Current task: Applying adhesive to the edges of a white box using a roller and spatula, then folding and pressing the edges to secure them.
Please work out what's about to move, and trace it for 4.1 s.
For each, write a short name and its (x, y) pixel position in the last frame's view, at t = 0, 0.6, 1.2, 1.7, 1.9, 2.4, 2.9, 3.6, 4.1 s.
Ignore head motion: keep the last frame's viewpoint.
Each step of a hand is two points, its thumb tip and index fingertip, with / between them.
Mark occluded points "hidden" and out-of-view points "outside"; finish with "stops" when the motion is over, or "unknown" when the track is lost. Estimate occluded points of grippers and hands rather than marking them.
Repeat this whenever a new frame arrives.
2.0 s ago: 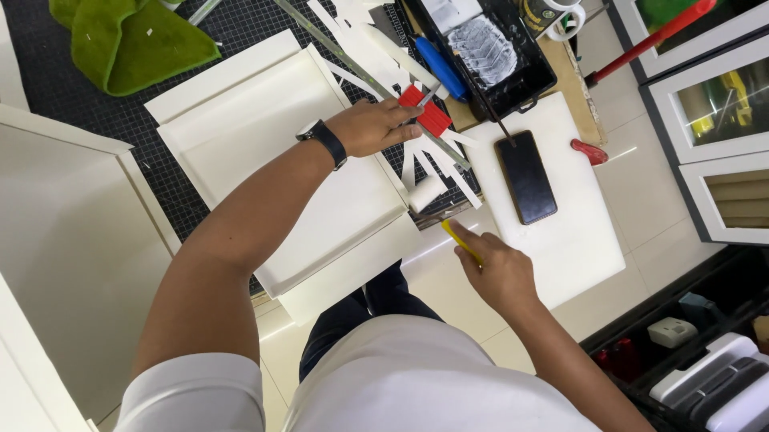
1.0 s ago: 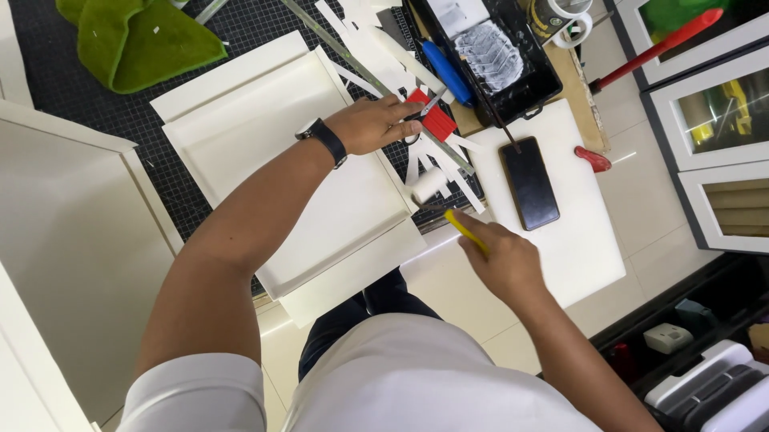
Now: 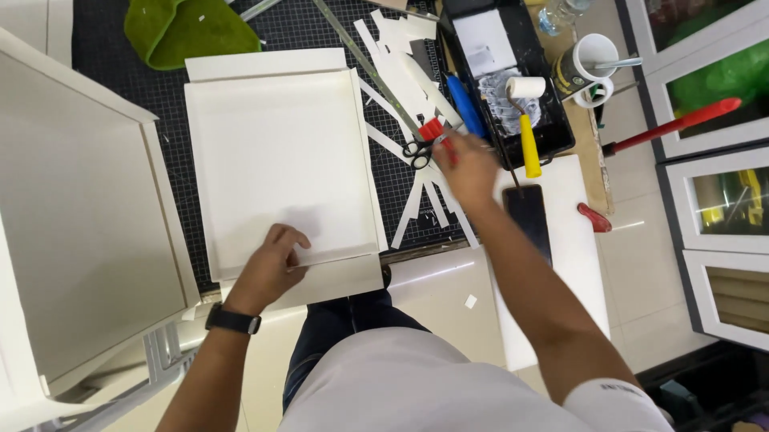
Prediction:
red plastic spatula: (435, 134) (434, 164) (426, 167) (431, 146) (400, 156) (356, 78) (368, 159) (373, 203) (372, 243)
black-handled scissors: (424, 148) (423, 167) (442, 109) stops
left hand: (302, 273)/(306, 249) (329, 227)/(339, 210) (323, 271)/(326, 258) (377, 175)/(350, 132) (373, 172)/(352, 148) (368, 171)/(352, 152) (374, 225)/(355, 193) (352, 196)/(357, 198) (375, 212)/(360, 193)
right hand: (436, 149)/(443, 131) (425, 190)/(421, 177) (429, 169)/(424, 151) (440, 154)/(436, 131) (402, 164)/(405, 136) (376, 90)/(355, 60) (382, 169)/(370, 143) (386, 210)/(373, 186) (386, 254)/(372, 231)

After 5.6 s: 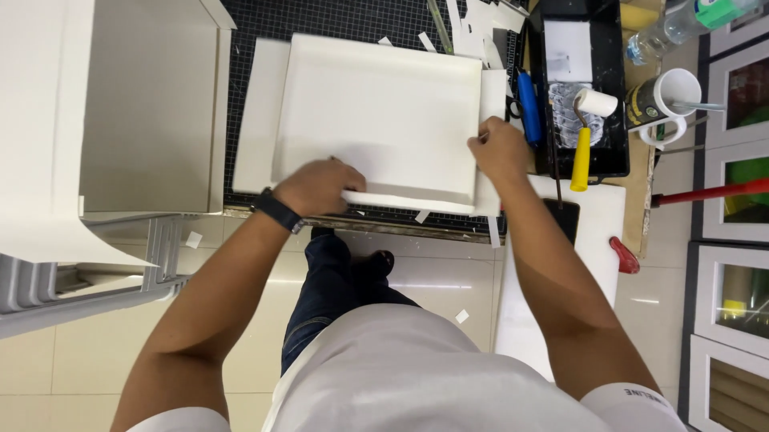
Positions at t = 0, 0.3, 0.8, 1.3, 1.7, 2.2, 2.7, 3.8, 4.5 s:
white shallow box with paper flaps: (379, 122) (370, 107) (372, 104) (373, 103) (370, 107) (365, 110) (357, 113) (358, 110) (361, 108)
left hand: (340, 200)/(361, 195) (392, 211)/(392, 202) (420, 205)/(413, 206) (422, 209)/(416, 206) (417, 211)/(411, 204) (380, 200)/(385, 187) (340, 189)/(342, 179) (284, 163)/(279, 159) (275, 163)/(271, 149)
right hand: (472, 143)/(479, 135) (457, 146)/(466, 138) (455, 146)/(472, 129) (434, 211)/(429, 209) (432, 208)/(425, 206) (393, 199)/(392, 196) (352, 187)/(352, 186) (294, 171)/(293, 164) (327, 194)/(322, 168)

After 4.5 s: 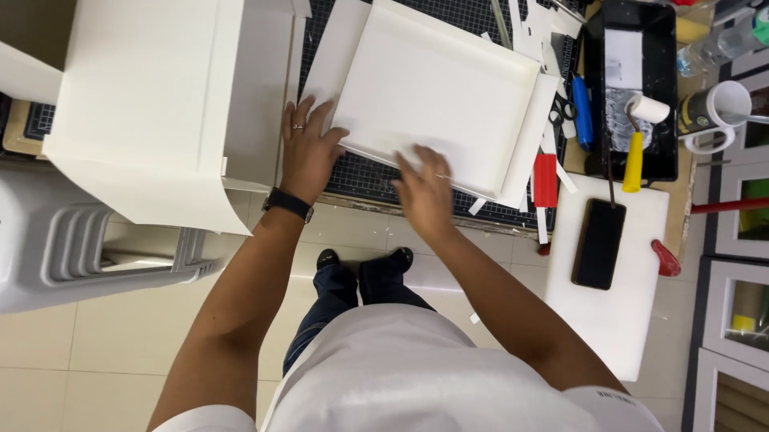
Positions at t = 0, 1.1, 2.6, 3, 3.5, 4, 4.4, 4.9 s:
white shallow box with paper flaps: (437, 98) (424, 106) (424, 129) (427, 129) (436, 104) (486, 75) (494, 96) (500, 96)
white bone folder: (556, 79) (556, 79) (534, 30) (509, 13) (574, 61) (502, 155) (500, 148) (515, 136)
left hand: (346, 148)/(345, 134) (342, 178)/(335, 171) (385, 61)/(383, 51) (386, 60)/(382, 50) (402, 22)/(397, 14) (469, 47)/outside (493, 74)/(513, 32) (496, 86)/(518, 43)
right hand: (395, 180)/(396, 154) (494, 193)/(502, 190) (546, 51)/(535, 26) (544, 54)/(530, 8) (573, 71)/(602, 30) (506, 182)/(512, 161) (502, 168)/(508, 148) (512, 156)/(519, 136)

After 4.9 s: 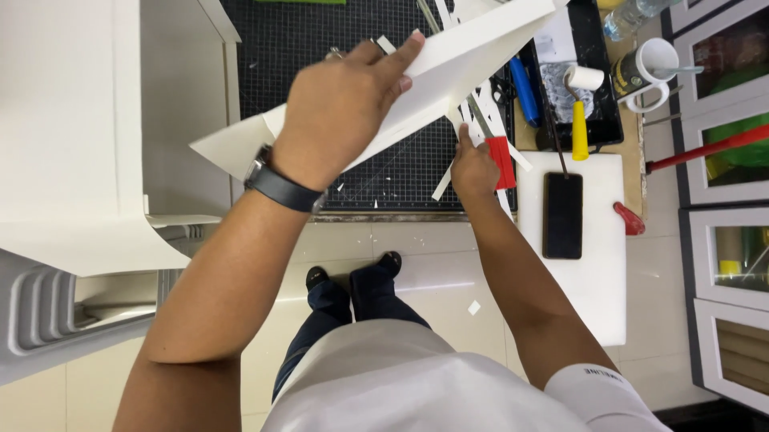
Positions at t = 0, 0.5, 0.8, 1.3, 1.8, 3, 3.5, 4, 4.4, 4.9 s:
white shallow box with paper flaps: (411, 90) (408, 98) (409, 93) (399, 95) (395, 98) (390, 109) (390, 107) (392, 103) (391, 107) (390, 111)
white bone folder: (460, 125) (435, 138) (399, 161) (432, 137) (349, 188) (340, 195) (328, 200) (327, 197) stops
left hand: (405, 81)/(415, 36) (407, 77)/(418, 32) (404, 80)/(421, 41) (386, 86)/(398, 41) (386, 90)/(396, 42) (384, 97)/(391, 48) (383, 99)/(393, 52) (382, 99)/(392, 51) (381, 102)/(391, 55) (379, 101)/(392, 59)
right hand: (460, 144)/(465, 125) (442, 157)/(444, 130) (412, 181)/(409, 154) (439, 158)/(444, 132) (366, 213)/(362, 189) (361, 212)/(351, 191) (354, 221)/(333, 198) (349, 219)/(330, 196) (336, 223)/(326, 199) (336, 219)/(333, 196)

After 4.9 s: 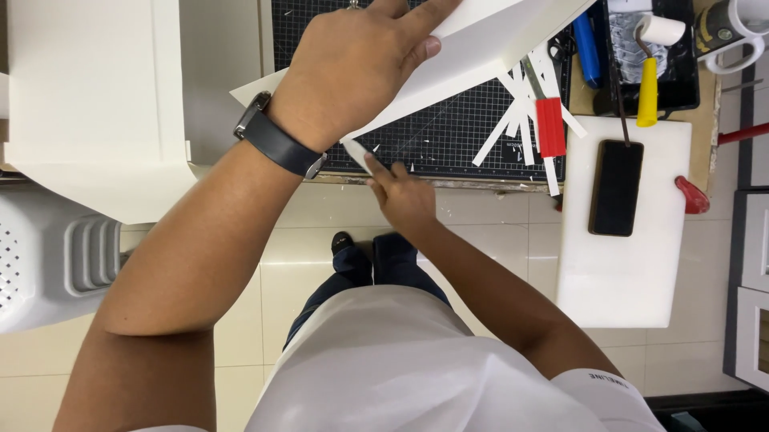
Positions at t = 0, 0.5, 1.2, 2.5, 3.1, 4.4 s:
white shallow box with paper flaps: (447, 54) (447, 51) (447, 38) (445, 36) (441, 36) (438, 24)
white bone folder: (359, 155) (358, 150) (359, 155) (459, 109) (381, 144) (501, 85)
left hand: (435, 42)/outside (433, 39)/outside (431, 31)/outside (431, 35)/outside (431, 29)/outside (421, 20)/outside
right hand: (370, 181)/(368, 156) (380, 170)/(367, 150) (365, 180)/(360, 154) (463, 137)/(461, 143) (385, 177)/(386, 175) (501, 106)/(506, 88)

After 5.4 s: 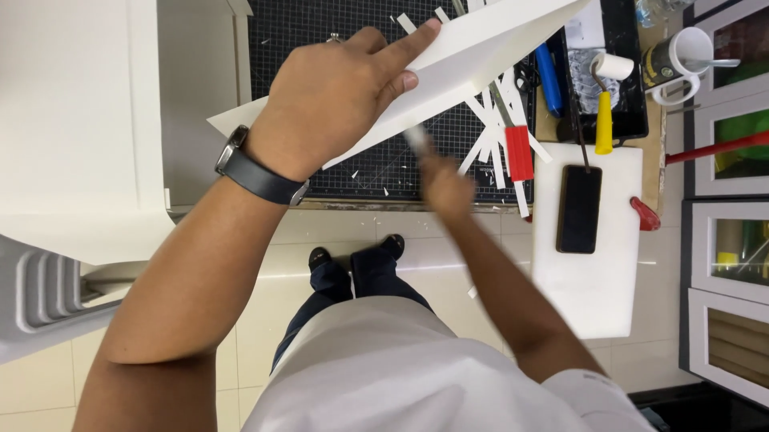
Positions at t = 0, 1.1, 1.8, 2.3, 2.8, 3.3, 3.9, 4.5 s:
white shallow box with paper flaps: (427, 78) (386, 112) (382, 105) (382, 107) (383, 107) (381, 117) stops
white bone folder: (418, 142) (457, 171) (508, 87) (492, 125) (443, 181) (399, 251) (406, 247) (397, 270)
left hand: (410, 76)/(429, 22) (314, 99)/(304, 57) (378, 143)/(381, 100) (377, 143)/(380, 99) (376, 144)/(379, 100) (375, 151)/(378, 101) (372, 150)/(374, 105) (369, 150)/(373, 114)
right hand: (425, 162)/(438, 170) (474, 194)/(466, 171) (510, 110)/(515, 84) (495, 112)/(494, 103) (454, 200)/(441, 184) (415, 272)/(406, 250) (402, 273)/(415, 248) (407, 257)/(400, 254)

